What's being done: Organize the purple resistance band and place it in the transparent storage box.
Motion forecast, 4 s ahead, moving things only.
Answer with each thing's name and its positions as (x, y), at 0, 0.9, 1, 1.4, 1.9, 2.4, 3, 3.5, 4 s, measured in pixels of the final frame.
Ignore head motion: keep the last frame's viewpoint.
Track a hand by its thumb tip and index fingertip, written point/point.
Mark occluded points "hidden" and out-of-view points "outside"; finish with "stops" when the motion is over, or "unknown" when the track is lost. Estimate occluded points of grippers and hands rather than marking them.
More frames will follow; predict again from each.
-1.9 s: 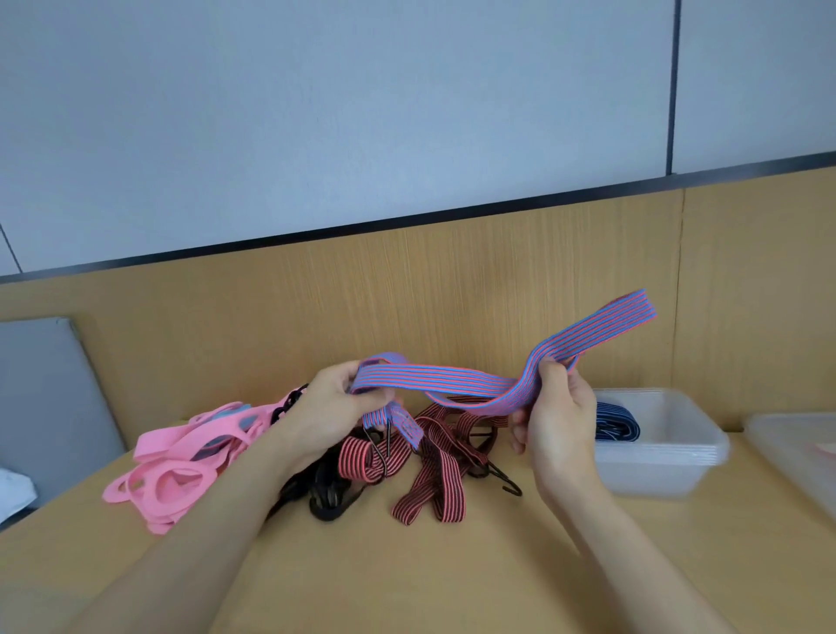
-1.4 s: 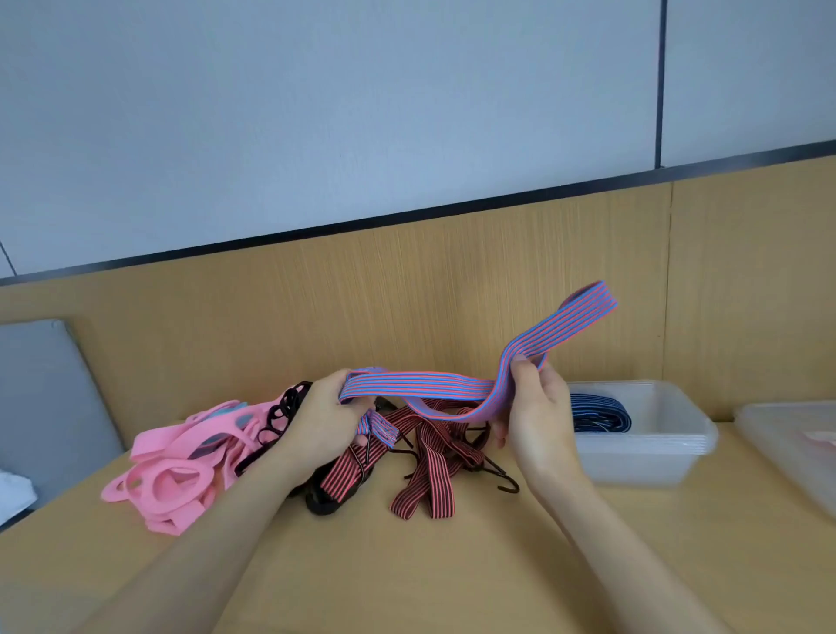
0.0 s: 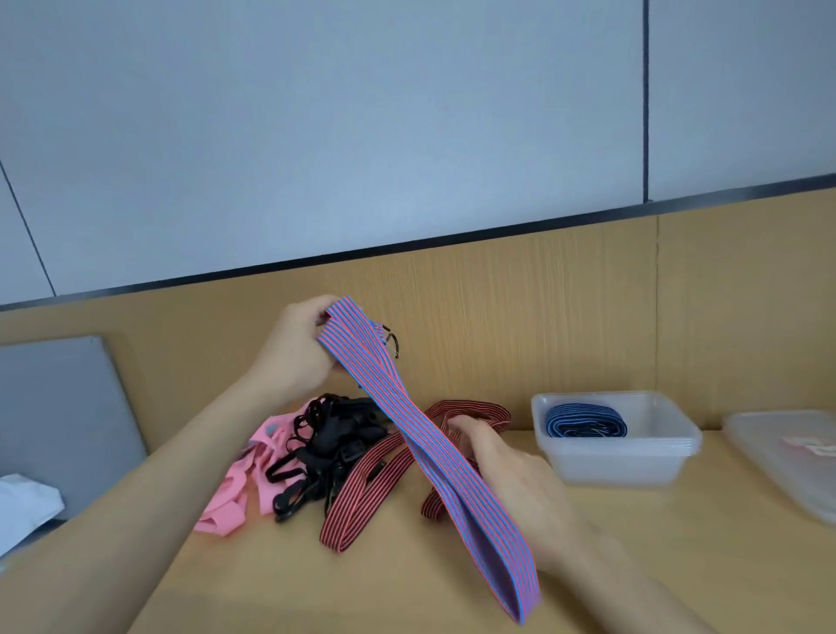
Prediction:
purple striped elastic band with hooks: (421, 431) (532, 413) (533, 396) (527, 364) (556, 390) (533, 412) (512, 455) (513, 434) (499, 447)
left hand: (342, 342)/(361, 324) (491, 377)/(517, 311) (476, 350)/(488, 284) (520, 230)/(546, 242) (515, 211)/(550, 213) (516, 256)/(558, 243) (521, 373)/(541, 373) (530, 372)/(540, 383) (509, 374)/(527, 374)
right hand: (453, 417)/(446, 405) (501, 304)/(494, 303) (511, 282)/(503, 274) (524, 174)/(503, 182) (538, 141)/(509, 182) (507, 232)/(497, 239) (523, 347)/(538, 324) (542, 314)/(544, 320) (503, 386)/(509, 385)

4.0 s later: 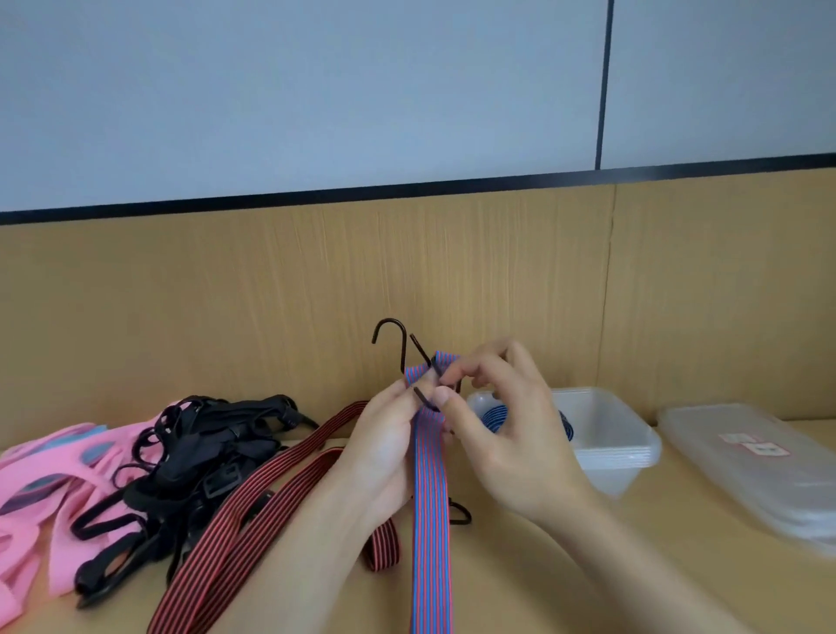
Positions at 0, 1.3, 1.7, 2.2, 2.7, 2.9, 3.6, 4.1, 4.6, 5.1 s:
purple striped elastic band with hooks: (430, 471) (425, 483) (440, 481) (438, 484) (449, 478) (457, 473) (437, 486) (433, 474) (428, 476) (444, 467)
left hand: (444, 371)/(465, 370) (439, 413)/(443, 404) (419, 450)/(465, 402) (436, 440)/(466, 396) (455, 415)/(459, 388) (455, 425)/(474, 428) (421, 403)/(446, 392) (422, 395)/(431, 381) (419, 414)/(450, 399) (412, 401)/(432, 383)
right hand: (440, 389)/(446, 387) (425, 409)/(451, 445) (439, 401)/(437, 386) (435, 401)/(439, 389) (448, 388)/(463, 387) (460, 378)/(477, 376) (430, 430)/(444, 422) (433, 414)/(451, 420) (438, 414)/(455, 420) (456, 389)/(463, 395)

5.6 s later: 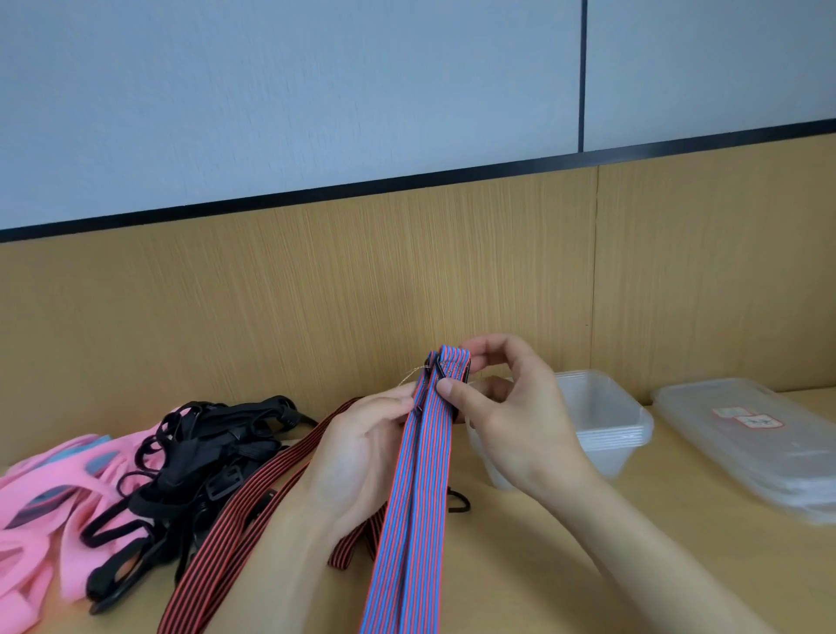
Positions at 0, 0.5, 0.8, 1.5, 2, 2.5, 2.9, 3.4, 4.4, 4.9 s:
purple striped elastic band with hooks: (428, 457) (425, 469) (425, 453) (379, 444) (396, 431) (407, 418) (413, 417) (404, 406) (423, 400) (434, 387)
left hand: (419, 403)/(462, 382) (455, 437)/(464, 427) (452, 417)/(468, 441) (376, 372)/(383, 397) (390, 366)/(416, 392) (398, 369)/(416, 375) (428, 380)/(430, 380) (419, 376)/(426, 371) (414, 370)/(455, 387) (426, 390)/(458, 390)
right hand: (439, 383)/(456, 355) (437, 392)/(451, 372) (462, 367)/(474, 350) (424, 405)/(412, 378) (432, 390)/(425, 383) (434, 386)/(434, 371) (425, 397)/(430, 380) (422, 416)/(431, 379) (447, 385)/(449, 358) (463, 375)/(454, 355)

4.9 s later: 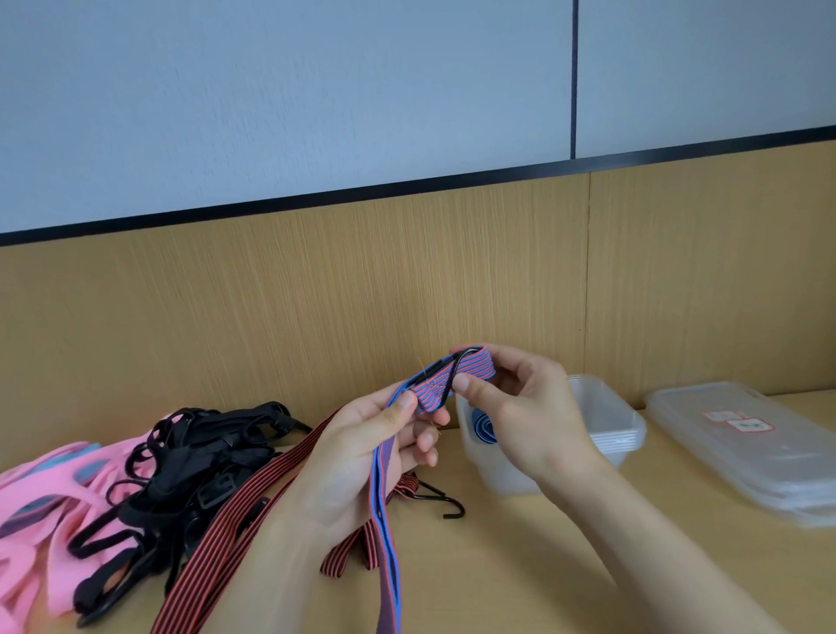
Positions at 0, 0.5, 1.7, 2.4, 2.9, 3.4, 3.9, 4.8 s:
purple striped elastic band with hooks: (428, 392) (430, 385) (418, 398) (407, 435) (406, 441) (419, 416) (418, 412) (436, 406)
left hand: (420, 396)/(452, 395) (418, 390)/(448, 392) (408, 386)/(441, 416) (425, 389)/(446, 395) (388, 387)/(433, 385) (410, 386)/(450, 411) (420, 391)/(456, 405) (445, 441)/(441, 437)
right hand: (457, 380)/(449, 361) (456, 378)/(450, 368) (457, 374)/(452, 353) (421, 437)/(420, 422) (393, 470)/(405, 412) (404, 442)/(450, 400) (406, 439)/(449, 400) (458, 419)/(437, 378)

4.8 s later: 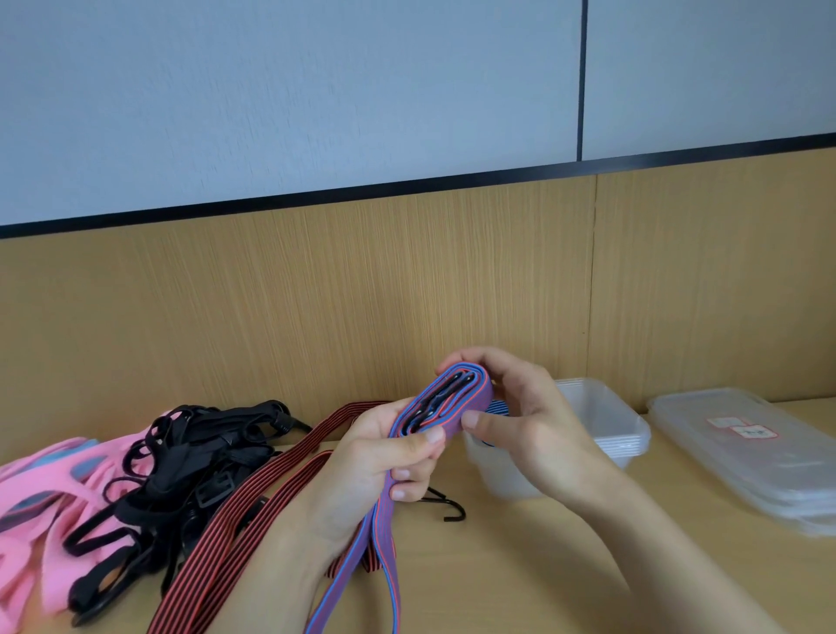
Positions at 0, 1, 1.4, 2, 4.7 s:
purple striped elastic band with hooks: (439, 408) (428, 400) (428, 391) (430, 382) (440, 387)
left hand: (448, 443)/(443, 439) (403, 383)/(443, 409) (394, 377)/(438, 397) (391, 379)/(429, 385) (421, 398)/(428, 365)
right hand: (461, 421)/(440, 380) (462, 405)/(430, 365) (459, 399)/(431, 356) (445, 398)/(451, 356) (432, 397)/(471, 377)

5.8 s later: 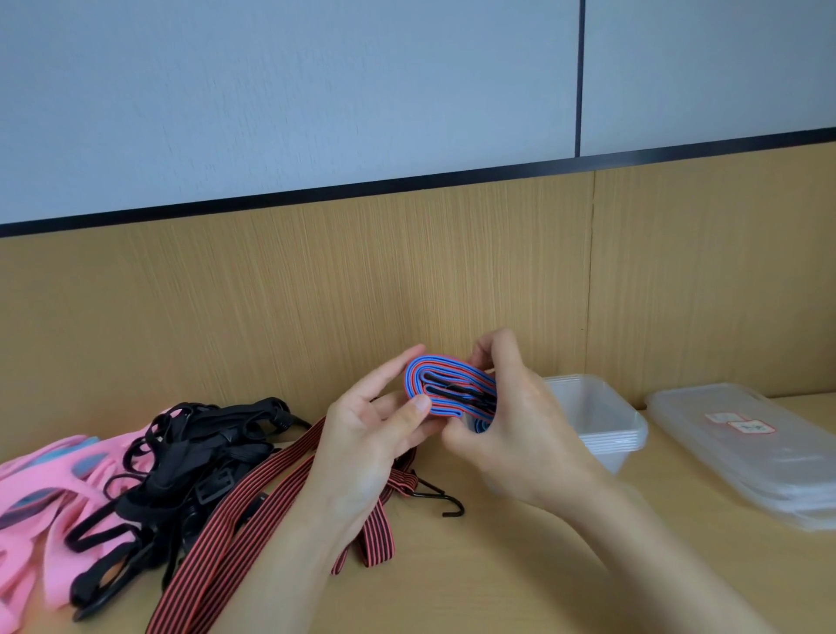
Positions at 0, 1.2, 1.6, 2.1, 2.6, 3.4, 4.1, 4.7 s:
purple striped elastic band with hooks: (452, 388) (529, 374) (513, 401) (513, 405) (515, 408) (518, 417) (517, 425) (519, 425)
left hand: (427, 402)/(426, 355) (471, 402)/(477, 391) (497, 417)/(468, 397) (500, 431)/(472, 409) (510, 443)/(485, 412) (504, 441)/(483, 410) (508, 440)/(487, 412) (496, 440)/(494, 410)
right hand: (448, 418)/(474, 378) (531, 403)/(557, 364) (515, 426)/(534, 385) (517, 434)/(531, 392) (521, 432)/(528, 395) (557, 415)/(538, 408) (547, 424)/(544, 417) (545, 422)/(535, 385)

